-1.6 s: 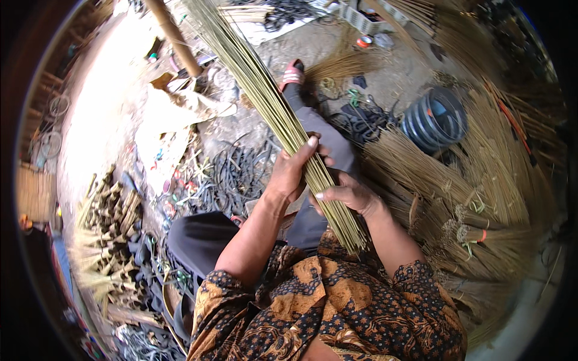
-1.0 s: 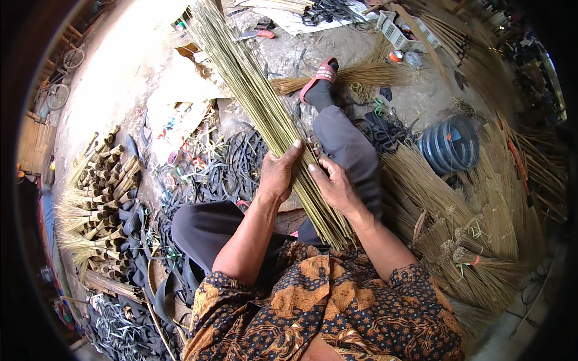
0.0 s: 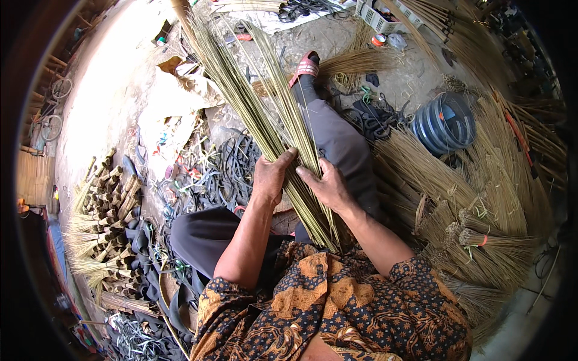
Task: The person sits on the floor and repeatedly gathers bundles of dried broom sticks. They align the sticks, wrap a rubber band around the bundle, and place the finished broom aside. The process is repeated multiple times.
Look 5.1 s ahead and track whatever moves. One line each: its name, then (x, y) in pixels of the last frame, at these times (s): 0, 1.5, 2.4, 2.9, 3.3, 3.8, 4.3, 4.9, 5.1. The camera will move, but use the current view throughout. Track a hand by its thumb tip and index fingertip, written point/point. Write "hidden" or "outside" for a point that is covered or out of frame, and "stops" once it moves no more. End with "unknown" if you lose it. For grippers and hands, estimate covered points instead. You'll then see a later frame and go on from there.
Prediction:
bundle of green broom sticks: (256, 119) (321, 65) (280, 107) (274, 106) (344, 71) (327, 86) (324, 92) (323, 81) (337, 65)
thin bunch of green broom sticks: (296, 131) (393, 130) stops
left hand: (291, 149)/(293, 149) (323, 180)/(315, 171) (301, 170)/(298, 157) (310, 171)/(302, 156) (320, 177)/(310, 180) (329, 175)/(321, 167) (337, 183)/(328, 187) (327, 187)/(318, 184) (322, 181)/(314, 178)
right hand: (304, 165)/(306, 167) (292, 94)/(267, 78) (265, 157)/(262, 152) (272, 161)/(274, 154) (304, 105)/(298, 103) (295, 119)/(287, 118) (300, 115)/(294, 116) (299, 121)/(287, 118) (298, 118)/(293, 124)

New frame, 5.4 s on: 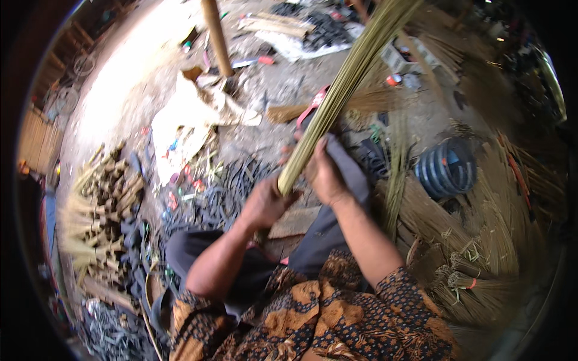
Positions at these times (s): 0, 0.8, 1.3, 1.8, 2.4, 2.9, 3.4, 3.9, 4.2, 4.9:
bundle of green broom sticks: (334, 101) (188, 117) (195, 121) (194, 123) (199, 121) (195, 124) (206, 123) (223, 107) (264, 102) (268, 110)
black rubber strip: hidden hidden hidden hidden hidden hidden hidden (282, 154) (244, 156) (251, 160)
left hand: (299, 193)/(293, 183) (205, 162)/(193, 167) (206, 159)/(198, 163) (207, 157)/(199, 156) (206, 155)/(197, 150) (201, 155)/(193, 154) (207, 154)/(199, 154) (216, 156)/(205, 154) (234, 157)/(224, 154) (245, 161)/(233, 159)
right hand: (323, 142)/(296, 137) (287, 183)/(293, 186) (298, 172)/(302, 175) (289, 177)/(291, 169) (301, 165)/(295, 162) (288, 166)/(286, 160) (280, 172)/(280, 172) (283, 147)/(282, 145) (252, 157)/(248, 149) (262, 172)/(261, 166)

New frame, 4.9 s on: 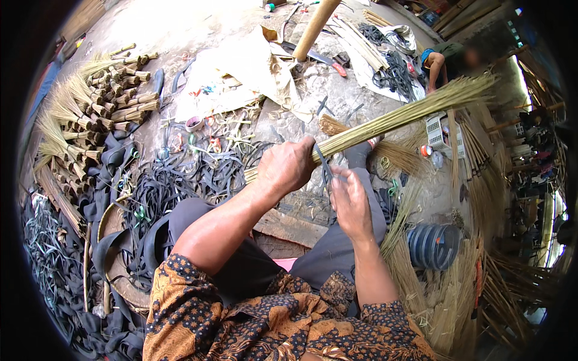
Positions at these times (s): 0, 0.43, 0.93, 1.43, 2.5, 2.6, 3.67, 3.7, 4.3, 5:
bundle of green broom sticks: (366, 132) (403, 200) (379, 161) (370, 147) (385, 170) (383, 169) (381, 162) (380, 160) (411, 185) (379, 180)
black rubber strip: (323, 164) (334, 210) (315, 161) (324, 173) (327, 186) (327, 186) (333, 188) (334, 188) (341, 209) (330, 178)
left hand: (315, 160)/(303, 151) (340, 244)/(327, 235) (322, 186)/(309, 183) (314, 170)/(309, 163) (338, 208)/(326, 192) (329, 200)/(320, 185) (333, 191)/(321, 189) (333, 190)/(320, 188) (347, 223)/(344, 225) (328, 198)/(316, 187)
right hand: (333, 182)/(330, 175) (336, 195)/(336, 190) (330, 170)/(334, 171) (330, 181)/(322, 183) (345, 196)/(345, 193) (348, 188)/(345, 186) (348, 213)/(340, 220) (349, 217)/(341, 224) (350, 202)/(346, 193) (337, 190)/(343, 187)

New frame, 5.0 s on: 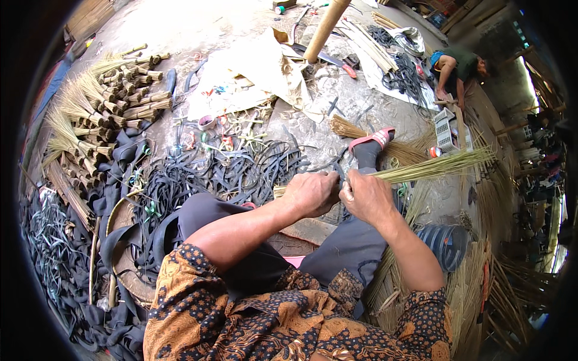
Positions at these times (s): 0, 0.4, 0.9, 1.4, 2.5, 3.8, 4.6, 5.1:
bundle of green broom sticks: (388, 177) (395, 155) (380, 117) (389, 123) (298, 100) (300, 138) (63, 73) hidden
black rubber strip: (340, 175) (349, 179) (345, 155) (350, 159) (317, 216) hidden (65, 90) hidden
left hand: (338, 195)/(327, 184) (354, 188)/(349, 187) (348, 159)/(345, 162) (349, 162)/(351, 163) (337, 177)/(331, 175) (312, 210)/(306, 213) (46, 123)/(50, 134) (217, 134)/(218, 133)
right hand: (348, 186)/(353, 184) (365, 189)/(369, 189) (352, 172)/(360, 169) (360, 169)/(370, 164) (299, 242)/(300, 241) (367, 223)/(367, 222) (363, 221)/(365, 220) (361, 222)/(363, 222)

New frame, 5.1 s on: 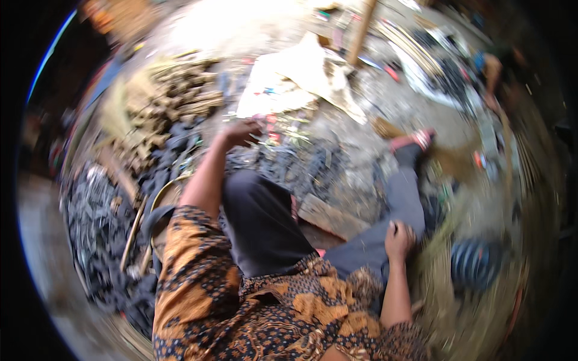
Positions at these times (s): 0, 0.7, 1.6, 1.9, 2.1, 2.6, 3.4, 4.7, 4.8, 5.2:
bundle of green broom sticks: hidden outside outside outside outside outside (489, 309) (485, 295) (452, 258) (384, 90)
left hand: (260, 128)/(262, 128) (331, 121)/(328, 121) (353, 127)/(344, 125) (351, 125)/(343, 124) (351, 126)/(343, 124) (354, 129)/(347, 128) (444, 219)/(446, 208) (418, 208)/(433, 202) (402, 169)/(412, 163) (340, 136)/(336, 137)
right hand: (393, 223)/(395, 223) (421, 318)/(424, 318) outside outside outside outside (408, 305)/(417, 305) (498, 306)/(499, 293) (483, 346)/(487, 335) (452, 333)/(450, 327)

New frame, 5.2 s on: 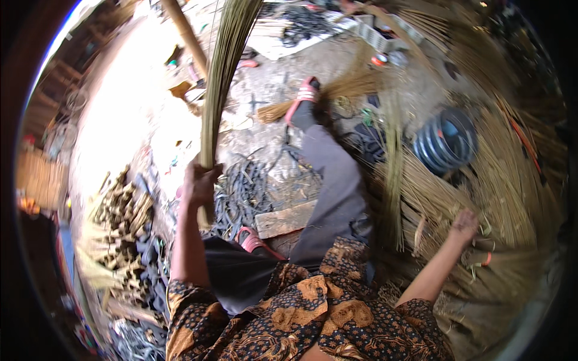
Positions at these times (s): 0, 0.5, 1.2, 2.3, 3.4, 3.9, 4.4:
bundle of green broom sticks: (215, 104) (259, 150) (281, 174) (272, 176) (307, 136) (289, 121) (288, 133)
thin bunch of green broom sticks: hidden hidden hidden (291, 170) (393, 162) stops
left hand: (221, 164)/(219, 168) (285, 188)/(286, 191) (295, 203)/(296, 203) (288, 202)/(291, 204) (311, 196)/(305, 199) (303, 184)/(298, 179) (303, 194)/(301, 182)
right hand: (478, 216)/(472, 212) (278, 173)/(277, 183) (290, 192)/(291, 194) (290, 193)/(292, 198) (353, 145)/(357, 128) (259, 154)/(255, 146) (272, 181)/(269, 174)

